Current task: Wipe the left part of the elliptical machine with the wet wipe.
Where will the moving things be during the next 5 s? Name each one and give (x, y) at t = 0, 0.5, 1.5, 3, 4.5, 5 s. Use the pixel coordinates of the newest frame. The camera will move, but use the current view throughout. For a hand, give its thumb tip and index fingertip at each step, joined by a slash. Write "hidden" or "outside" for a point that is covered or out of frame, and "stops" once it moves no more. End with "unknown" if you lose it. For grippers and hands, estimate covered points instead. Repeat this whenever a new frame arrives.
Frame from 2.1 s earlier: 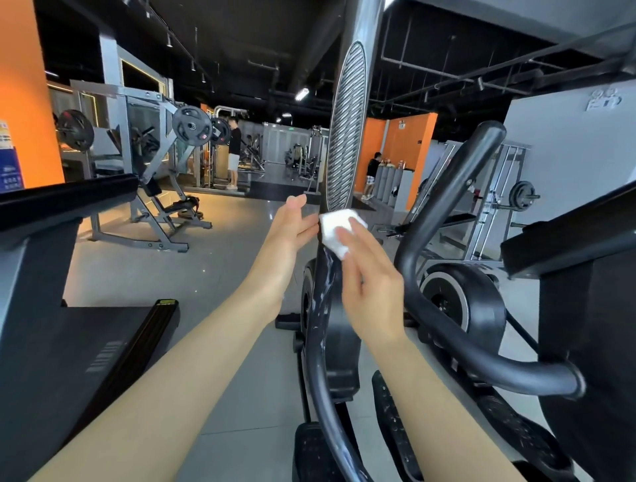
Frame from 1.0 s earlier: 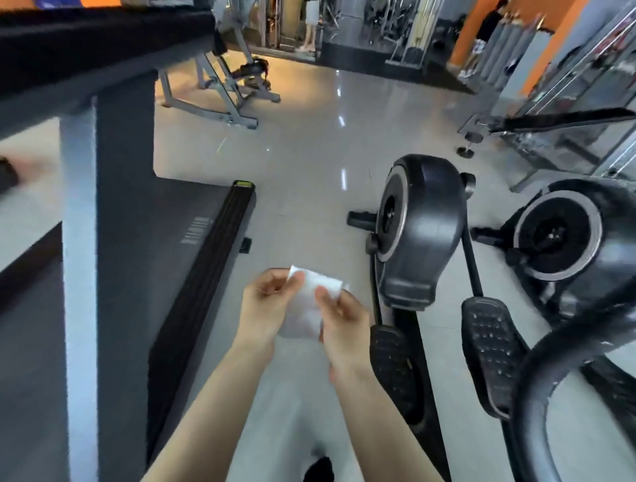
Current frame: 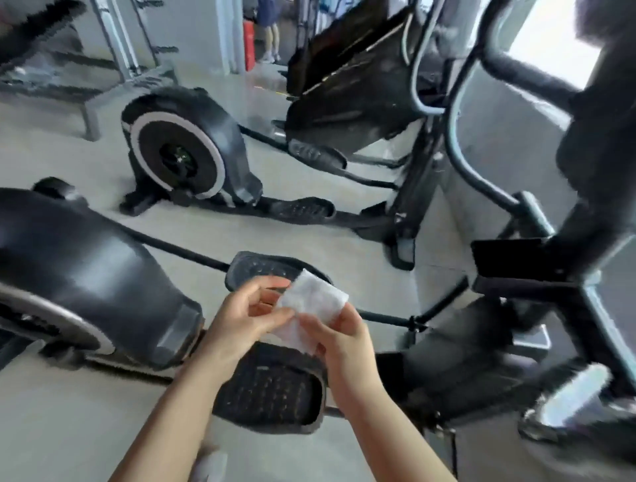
white wet wipe: (309, 308) (431, 241) hidden hidden hidden hidden
left hand: (294, 316)/(292, 286) (397, 233)/(422, 205) unknown
right hand: (301, 317)/(303, 303) (445, 216)/(454, 234) unknown

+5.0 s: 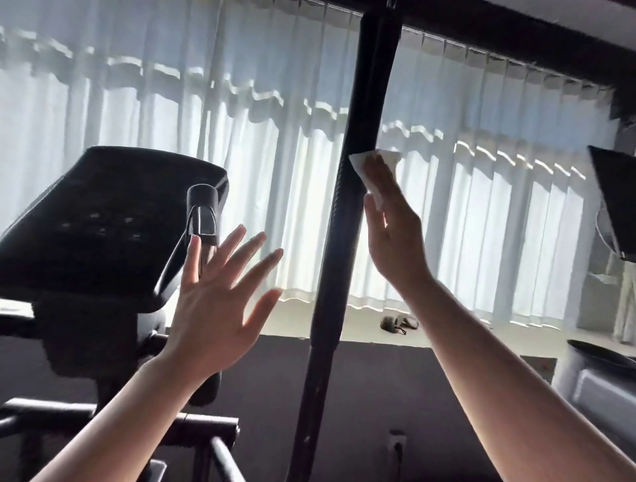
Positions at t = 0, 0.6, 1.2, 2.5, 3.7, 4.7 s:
white wet wipe: (374, 169) (341, 306) (176, 261) (184, 311) (200, 353) (173, 357)
left hand: (279, 281)/(277, 248) (269, 275)/(271, 241) (95, 271)/(123, 262) (197, 373)/(197, 346) (142, 412)/(160, 394) (126, 387)/(112, 347)
right hand: (373, 193)/(372, 165) (340, 329)/(347, 292) (184, 296)/(185, 296) (186, 345)/(186, 312) (202, 392)/(196, 354) (185, 365)/(184, 336)

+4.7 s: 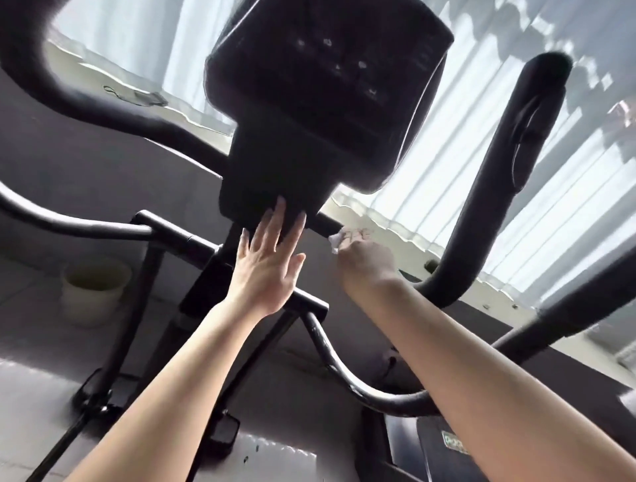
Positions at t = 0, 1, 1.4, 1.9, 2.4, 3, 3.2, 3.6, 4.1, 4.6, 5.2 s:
white wet wipe: (338, 241) (397, 295) (380, 293) (383, 284) (423, 267) (412, 305) (441, 269) (451, 209) (399, 303) outside outside
left hand: (304, 255)/(297, 210) (299, 250)/(295, 209) (322, 263)/(314, 218) (329, 287)/(323, 250) (328, 304)/(322, 268) (333, 315)/(329, 281) (367, 315)/(365, 278) (370, 304)/(366, 267) (396, 343)/(386, 290) outside outside
right hand: (354, 254)/(349, 224) (407, 325)/(401, 339) (367, 291)/(373, 293) (400, 272)/(389, 283) (426, 252)/(436, 266) (416, 300)/(414, 345) (467, 270)/(445, 278) (473, 247)/(446, 233) (448, 329)/(406, 318) outside outside

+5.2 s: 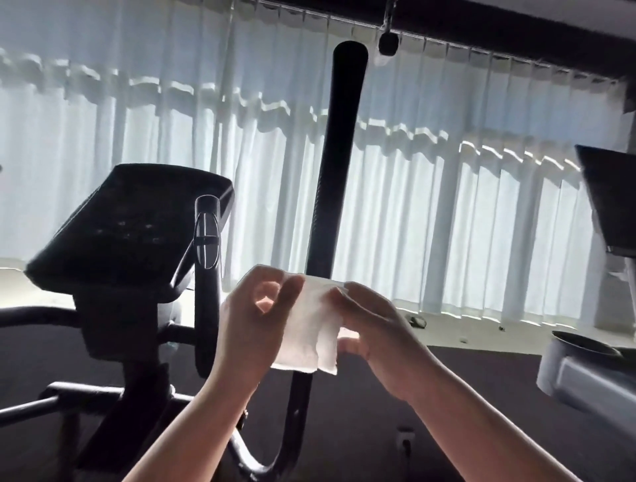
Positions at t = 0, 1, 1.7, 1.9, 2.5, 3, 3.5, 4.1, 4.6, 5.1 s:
white wet wipe: (309, 324) (298, 275) (332, 101) (354, 63) (352, 153) (328, 303) outside outside hidden hidden
left hand: (308, 272)/(294, 289) (253, 281)/(248, 253) (262, 193)/(258, 169) (295, 186)/(300, 155) (334, 216)/(331, 182) (299, 325)/(303, 293) outside outside unknown
right hand: (316, 295)/(310, 304) (312, 285)/(307, 286) (329, 130)/(328, 133) (363, 76)/(354, 73) (351, 176)/(339, 159) (328, 328)/(321, 306) outside outside unknown

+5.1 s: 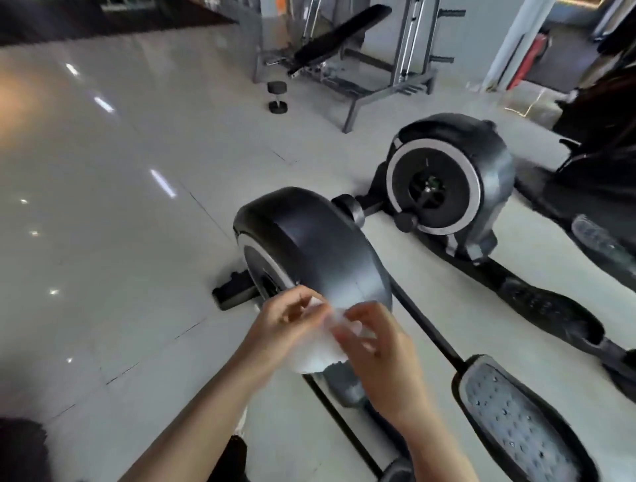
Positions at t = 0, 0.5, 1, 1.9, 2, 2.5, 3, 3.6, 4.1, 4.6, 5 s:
white wet wipe: (320, 343) (184, 195) (123, 126) (269, 62) (285, 67) (381, 77) (507, 99) outside outside hidden hidden
left hand: (334, 307)/(329, 315) (185, 179)/(190, 172) (121, 125)/(122, 117) (268, 65)/(274, 52) (282, 68)/(290, 57) (382, 71)/(383, 83) (520, 97)/(519, 104) outside outside unknown
right hand: (330, 328)/(339, 327) (212, 183)/(206, 191) (127, 117)/(130, 119) (269, 61)/(273, 69) (287, 69)/(290, 72) (386, 74)/(385, 77) (509, 90)/(515, 98) outside unknown

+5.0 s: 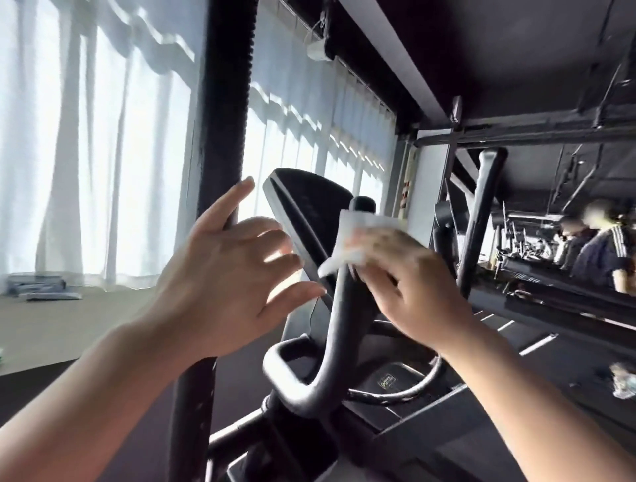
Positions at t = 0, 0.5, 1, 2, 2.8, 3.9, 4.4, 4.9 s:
white wet wipe: (356, 238) (355, 321) (349, 300) (332, 408) (332, 369) (363, 368) (353, 392) (288, 352)
left hand: (316, 270)/(282, 265) (322, 268)/(285, 267) (279, 329)/(255, 297) (272, 368)/(259, 325) (241, 411)/(243, 370) (306, 403)/(323, 365) (340, 336)/(325, 298) (340, 338)/(332, 304)
right hand: (355, 255)/(335, 253) (363, 344)/(349, 313) (344, 326)/(327, 307) (338, 426)/(311, 403) (361, 378)/(337, 383) (360, 391)/(346, 360) (356, 408)/(348, 396) (289, 366)/(284, 349)

